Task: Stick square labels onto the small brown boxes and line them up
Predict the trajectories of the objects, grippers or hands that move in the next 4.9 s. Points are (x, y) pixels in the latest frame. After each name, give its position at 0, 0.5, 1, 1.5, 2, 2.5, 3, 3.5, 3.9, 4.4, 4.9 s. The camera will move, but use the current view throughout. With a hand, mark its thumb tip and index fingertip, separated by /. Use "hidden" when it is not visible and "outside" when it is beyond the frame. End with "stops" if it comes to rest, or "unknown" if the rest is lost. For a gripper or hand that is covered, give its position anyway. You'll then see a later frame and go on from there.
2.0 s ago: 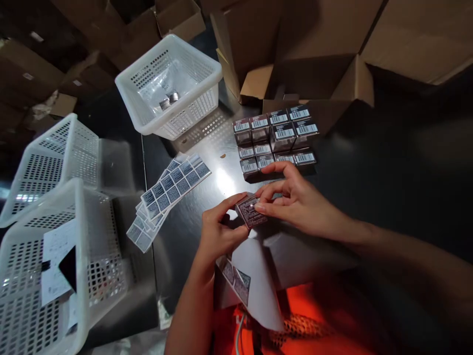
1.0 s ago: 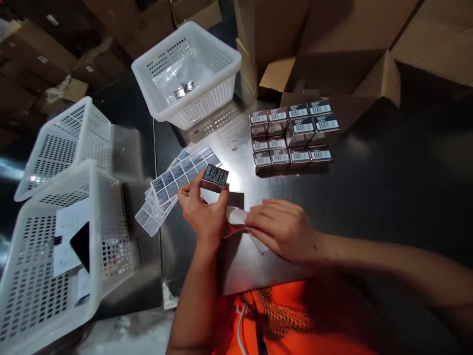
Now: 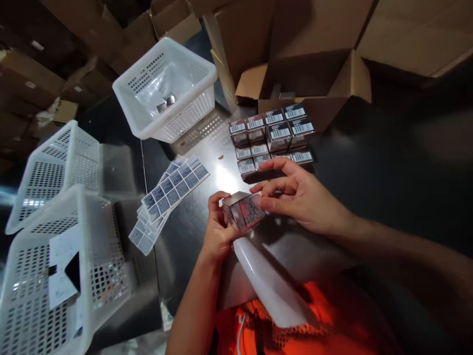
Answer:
small brown box: (242, 211) (243, 211) (243, 211) (244, 212) (239, 219) (308, 46) (296, 72) (287, 91) stops
white label backing sheet: (272, 281) (285, 272) (281, 271) (281, 271) (260, 297) (246, 282) (237, 263) (237, 251) (256, 240) (260, 230) (287, 280)
left hand: (253, 224)/(226, 198) (255, 224)/(226, 197) (253, 223)/(226, 198) (251, 222)/(227, 199) (223, 221)/(230, 199) (190, 212)/(218, 189) (201, 199)/(223, 187) (166, 224)/(184, 196) (200, 200)/(208, 224) (208, 197)/(209, 220) (203, 200)/(218, 209)
right hand: (256, 204)/(259, 170) (254, 208)/(259, 175) (253, 207)/(260, 176) (251, 209)/(263, 178) (247, 231)/(232, 185) (308, 73)/(307, 39) unknown

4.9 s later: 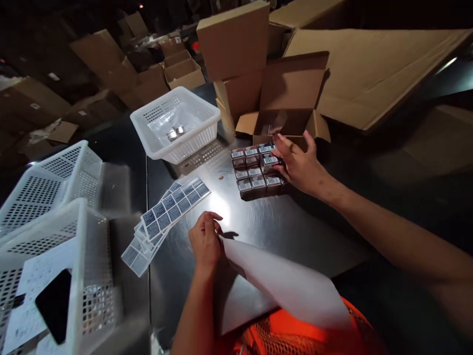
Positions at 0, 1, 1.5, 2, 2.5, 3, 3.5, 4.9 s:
small brown box: (271, 162) (253, 220) (253, 223) (253, 223) (209, 205) (206, 204) (222, 206) (252, 227)
white label backing sheet: (285, 281) (282, 283) (280, 276) (279, 274) (248, 237) (237, 241) (250, 260) (263, 285)
left hand: (210, 210)/(220, 220) (254, 230)/(240, 209) (261, 236)/(244, 210) (261, 235)/(245, 210) (221, 209)/(199, 202) (216, 206)/(195, 203) (226, 210)/(215, 207) (250, 238)/(239, 216)
right hand: (276, 163)/(269, 136) (261, 211)/(264, 192) (258, 213)/(264, 191) (258, 213)/(265, 191) (247, 240)/(251, 220) (240, 241)/(233, 245) (263, 235)/(268, 228) (260, 218)/(265, 194)

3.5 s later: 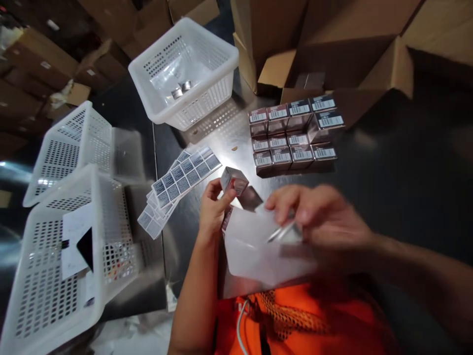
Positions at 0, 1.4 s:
small brown box: (234, 182) (269, 208)
white label backing sheet: (262, 247) (275, 277)
left hand: (238, 190)/(226, 183) (264, 222)/(253, 197)
right hand: (287, 236)/(296, 227) (281, 206)/(292, 174)

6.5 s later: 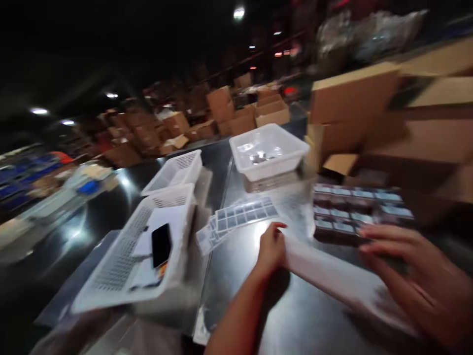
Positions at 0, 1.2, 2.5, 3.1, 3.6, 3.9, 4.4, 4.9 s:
small brown box: (323, 192) (299, 240) (317, 263) (312, 252) (284, 229) (277, 227) (257, 220) (270, 228)
white label backing sheet: (340, 279) (300, 297) outside (318, 307) (311, 278) (308, 275) (310, 266) (311, 279)
left hand: (281, 238)/(286, 228) (316, 259)/(299, 229) (326, 281)/(317, 249) (328, 268)/(311, 237) (297, 239)/(278, 218) (290, 233)/(270, 214) (272, 223)/(248, 212) (286, 230)/(261, 215)

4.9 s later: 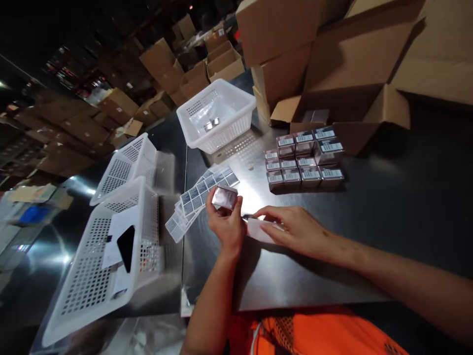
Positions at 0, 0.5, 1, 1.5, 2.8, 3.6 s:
small brown box: (225, 199) (238, 208) (235, 202) (257, 206) (279, 216) (278, 217)
white label backing sheet: (266, 233) (292, 248) (285, 251) (301, 281) (302, 293) (301, 293)
square label: hidden hidden (259, 206) (285, 194) (280, 215) (280, 215)
left hand: (239, 196)/(216, 189) (248, 208)/(226, 198) (247, 202)/(232, 192) (271, 216)/(252, 195) (277, 232)/(275, 205) (278, 232)/(275, 205)
right hand: (263, 225)/(254, 218) (260, 225)/(254, 227) (266, 204)/(267, 205) (287, 189)/(290, 178) (282, 211)/(290, 186) (283, 211)/(290, 186)

